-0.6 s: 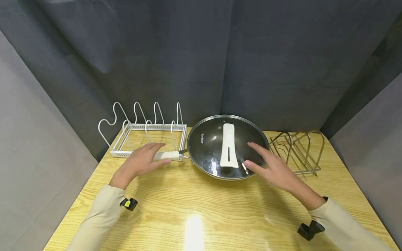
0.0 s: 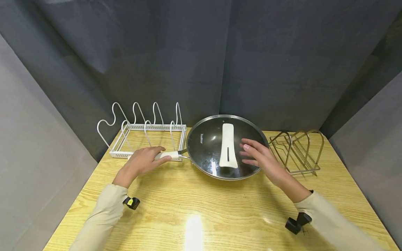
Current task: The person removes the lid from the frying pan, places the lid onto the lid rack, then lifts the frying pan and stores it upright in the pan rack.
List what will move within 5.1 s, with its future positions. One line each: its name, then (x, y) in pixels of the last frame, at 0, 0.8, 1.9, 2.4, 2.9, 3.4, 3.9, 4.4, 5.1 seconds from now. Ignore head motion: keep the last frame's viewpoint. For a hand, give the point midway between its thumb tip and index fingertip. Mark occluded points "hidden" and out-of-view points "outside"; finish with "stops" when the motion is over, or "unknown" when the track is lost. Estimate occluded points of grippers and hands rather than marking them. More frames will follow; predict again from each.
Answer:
right hand: (248, 142) (242, 146) (228, 152) (227, 151) (228, 151) (228, 150) (228, 150) (229, 149) (232, 148)

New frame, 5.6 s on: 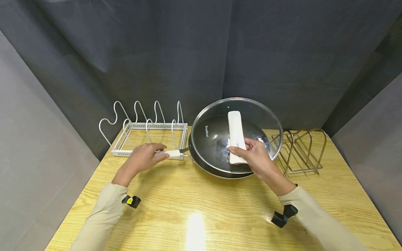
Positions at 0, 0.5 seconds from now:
glass lid with white handle: (237, 135) (243, 130)

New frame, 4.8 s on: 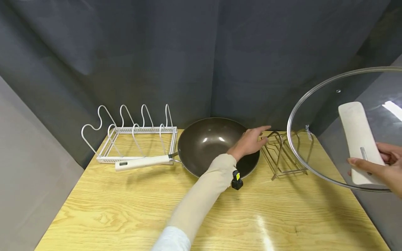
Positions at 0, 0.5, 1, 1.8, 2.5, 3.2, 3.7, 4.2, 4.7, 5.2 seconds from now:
glass lid with white handle: (363, 130) (361, 131) (357, 130) (349, 126) (347, 124) (337, 126) (333, 127) (330, 128) (327, 129) (325, 128)
right hand: (354, 152) (348, 152) (349, 152) (339, 151) (331, 150) (320, 151) (317, 151) (314, 151) (312, 150) (310, 151)

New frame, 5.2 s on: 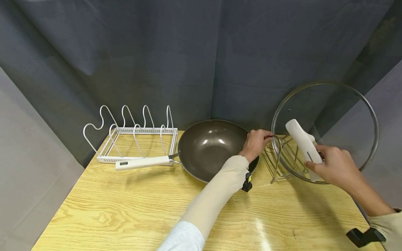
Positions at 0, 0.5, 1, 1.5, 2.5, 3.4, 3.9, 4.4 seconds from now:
glass lid with white handle: (325, 132) (322, 133) (320, 132) (317, 131) (315, 131) (311, 131) stops
right hand: (310, 155) (308, 156) (307, 155) (305, 156) (303, 154) stops

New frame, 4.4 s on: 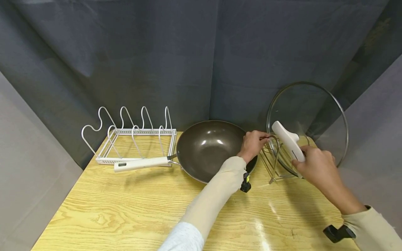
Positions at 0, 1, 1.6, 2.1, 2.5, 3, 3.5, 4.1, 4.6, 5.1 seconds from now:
glass lid with white handle: (307, 131) (302, 131) (297, 131) (293, 132) stops
left hand: (274, 137) (274, 137) (274, 137) (272, 139) (271, 138) (271, 139) (270, 138) (252, 133) (238, 132) (214, 144)
right hand: (298, 154) (295, 156) (291, 158) (289, 160) (289, 160) (289, 159) (288, 157) (283, 152) (267, 151) (257, 155)

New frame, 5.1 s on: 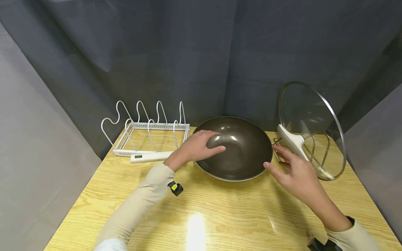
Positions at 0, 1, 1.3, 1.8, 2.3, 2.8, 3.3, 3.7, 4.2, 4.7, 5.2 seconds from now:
left hand: (227, 140) (180, 151) (178, 153) (177, 152) (177, 153) (177, 156) (177, 159) (175, 165) (178, 165) (178, 169) (178, 172)
right hand: (272, 153) (266, 154) (269, 151) (271, 151) (272, 152) (272, 149) (270, 145) (271, 143) (272, 141) (271, 140) (270, 138)

